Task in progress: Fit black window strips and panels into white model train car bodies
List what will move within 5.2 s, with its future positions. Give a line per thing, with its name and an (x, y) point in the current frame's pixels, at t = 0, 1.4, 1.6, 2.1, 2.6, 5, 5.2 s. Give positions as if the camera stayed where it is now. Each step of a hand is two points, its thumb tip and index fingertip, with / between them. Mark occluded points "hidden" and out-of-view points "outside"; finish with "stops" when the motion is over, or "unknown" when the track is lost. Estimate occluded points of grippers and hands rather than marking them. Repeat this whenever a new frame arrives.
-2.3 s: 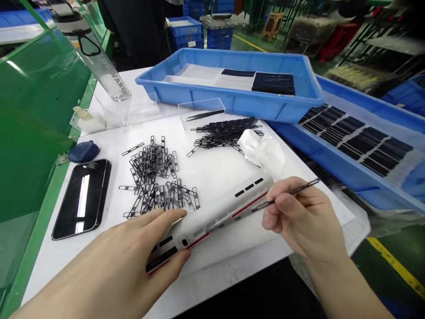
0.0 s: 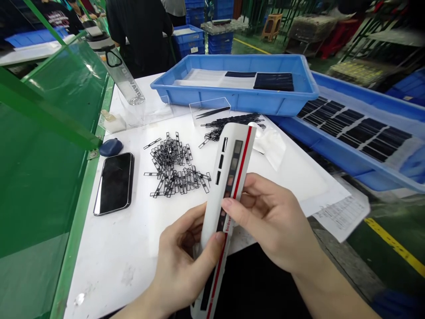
white model train car body with red stripe: (221, 222) (220, 242) (219, 238) (223, 236) (220, 232) (206, 203) (199, 206)
black slotted window frame strip: (230, 184) (226, 202) (224, 200) (229, 201) (226, 198) (232, 186) (229, 189)
dark tinted window panel strip: hidden hidden hidden hidden hidden (248, 135) (240, 177)
left hand: (224, 229)/(223, 205) (222, 238)/(223, 215) (221, 235)/(225, 213) (222, 238)/(225, 215) (222, 232)/(224, 216) (197, 209)/(207, 190) (203, 207)/(221, 190)
right hand: (223, 200)/(221, 197) (223, 178)/(220, 179) (223, 170)/(223, 177) (228, 162)/(225, 168) (231, 158)/(228, 161) (257, 121)/(250, 127) (247, 174)/(243, 183)

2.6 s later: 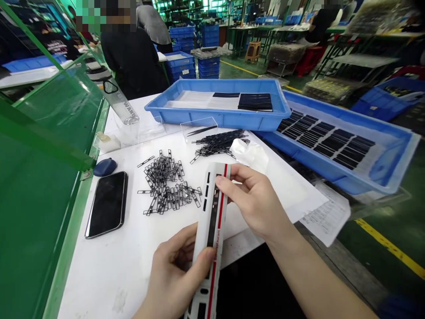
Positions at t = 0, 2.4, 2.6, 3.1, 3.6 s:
white model train car body with red stripe: (209, 246) (198, 219) (192, 222) (192, 224) (192, 220)
black slotted window frame strip: (214, 213) (223, 200) (220, 203) (222, 201) (222, 192)
dark tinted window panel strip: hidden (231, 155) (227, 192) (224, 194) (244, 165)
left hand: (212, 246)/(215, 230) (190, 225)/(200, 205) (196, 222)/(213, 205) (197, 223)/(213, 207) (200, 218)/(214, 202)
right hand: (216, 177)/(214, 179) (237, 143)/(233, 147) (233, 189)/(230, 197) (228, 195)/(221, 195) (238, 167)/(236, 176)

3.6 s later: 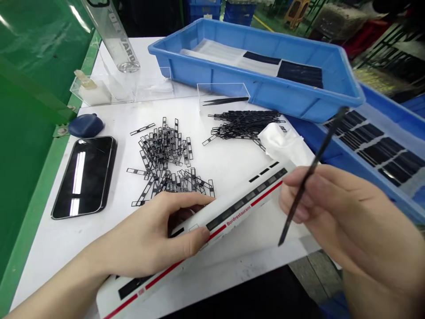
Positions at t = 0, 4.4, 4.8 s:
white model train car body with red stripe: (198, 230) (212, 223) (212, 223)
black slotted window frame strip: (247, 198) (245, 188) (245, 188)
dark tinted window panel strip: (311, 173) (322, 315) hidden
left hand: (209, 230)/(233, 210) outside/(257, 315) unknown

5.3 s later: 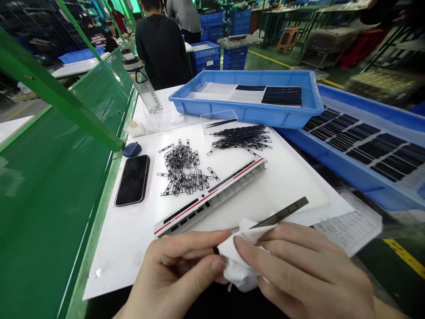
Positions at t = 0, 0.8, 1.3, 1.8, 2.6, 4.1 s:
dark tinted window panel strip: (266, 222) (241, 236) (227, 244) (242, 255) (266, 274) (221, 228)
white wiping cloth: (242, 254) (251, 247) (272, 273) (256, 273) (275, 209) (284, 266)
left hand: (235, 257)/(233, 235) (231, 245)/(232, 232) (222, 239)/(222, 230) (240, 274)/(241, 247) (244, 252)/(237, 223) (192, 192)/(181, 183)
right hand: (257, 261)/(234, 246) (247, 227)/(243, 227) (261, 255)/(244, 250) (232, 265)/(230, 265) (257, 188)/(257, 194) (265, 264)/(263, 251)

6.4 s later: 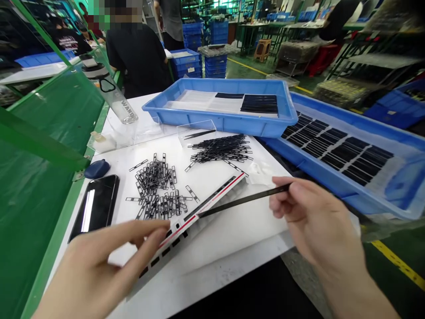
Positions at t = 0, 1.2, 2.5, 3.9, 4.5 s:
white model train car body with red stripe: (189, 226) (194, 236) (214, 239) (171, 307) (172, 313)
dark tinted window panel strip: (244, 200) (225, 212) (232, 205) (191, 243) (190, 253)
left hand: (163, 233)/(170, 229) (196, 246)/(205, 216) (205, 254)/(212, 227) (183, 293)/(178, 256) (186, 298)/(180, 260)
right hand: (285, 183)/(273, 181) (247, 183)/(240, 180) (213, 244)/(213, 223) (178, 256)/(181, 248) (182, 238)/(181, 233)

